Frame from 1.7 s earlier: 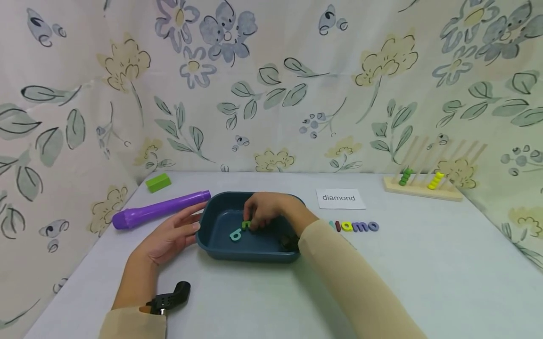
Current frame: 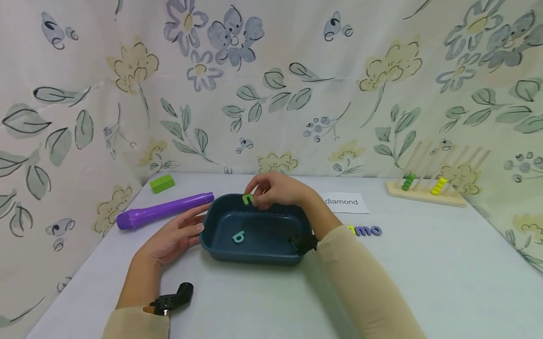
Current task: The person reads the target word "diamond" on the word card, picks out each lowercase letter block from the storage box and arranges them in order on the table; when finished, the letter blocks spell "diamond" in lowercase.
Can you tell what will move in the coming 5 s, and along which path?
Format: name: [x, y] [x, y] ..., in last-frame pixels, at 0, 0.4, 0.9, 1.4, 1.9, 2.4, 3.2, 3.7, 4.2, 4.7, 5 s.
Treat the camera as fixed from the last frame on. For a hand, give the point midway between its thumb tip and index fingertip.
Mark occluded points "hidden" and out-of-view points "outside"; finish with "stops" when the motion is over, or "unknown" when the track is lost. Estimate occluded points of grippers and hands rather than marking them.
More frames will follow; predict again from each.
green letter n block: [248, 199] [252, 199] [265, 199] [281, 199] [300, 200] [320, 203] [355, 207] [375, 210] [388, 216] [391, 223] [392, 225]
right hand: [248, 200] [253, 199] [265, 199] [282, 200] [300, 201] [322, 205] [357, 209] [378, 211] [391, 219] [394, 225] [394, 227]

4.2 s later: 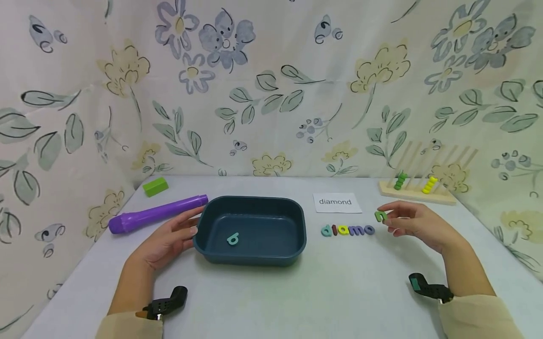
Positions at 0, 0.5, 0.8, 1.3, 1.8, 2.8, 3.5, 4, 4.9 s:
green letter n block: [380, 216] [383, 222] [385, 224] [385, 227] [383, 229] stops
right hand: [383, 218] [386, 224] [387, 226] [388, 228] [384, 231] [382, 232] [386, 216] [376, 202] [345, 187]

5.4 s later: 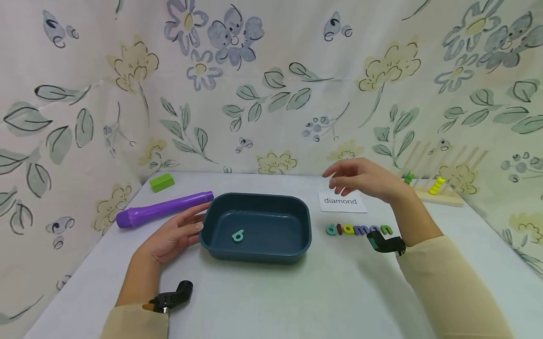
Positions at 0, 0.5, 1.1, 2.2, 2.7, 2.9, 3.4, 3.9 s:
right hand: [328, 182] [299, 177] [270, 182] [243, 209] [239, 219] [238, 223] [237, 235] [239, 239]

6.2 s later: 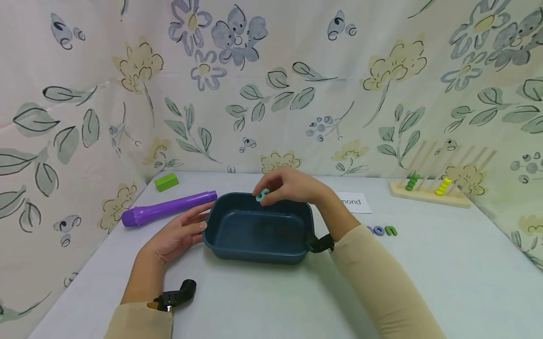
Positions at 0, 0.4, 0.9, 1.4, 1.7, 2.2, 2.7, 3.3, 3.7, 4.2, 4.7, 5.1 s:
teal letter d block: [262, 196] [269, 190] [279, 189] [295, 187] [303, 187] [313, 193] [330, 196] [355, 199] [370, 203] [388, 207] [399, 211] [407, 215]
right hand: [257, 200] [267, 194] [274, 189] [294, 183] [303, 185] [312, 194] [329, 197] [353, 201] [369, 205] [389, 208] [399, 211] [407, 213]

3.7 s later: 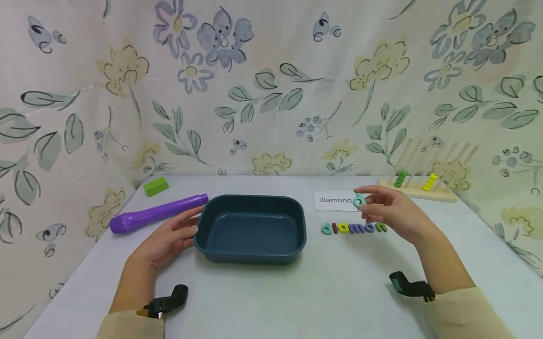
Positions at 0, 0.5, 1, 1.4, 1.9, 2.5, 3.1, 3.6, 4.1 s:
teal letter d block: [359, 201] [376, 204] [388, 207] [395, 211] [399, 216] [398, 223] [394, 225] [394, 225] hidden
right hand: [358, 202] [377, 205] [387, 208] [395, 210] [399, 216] [397, 224] [393, 226] [392, 226] unknown

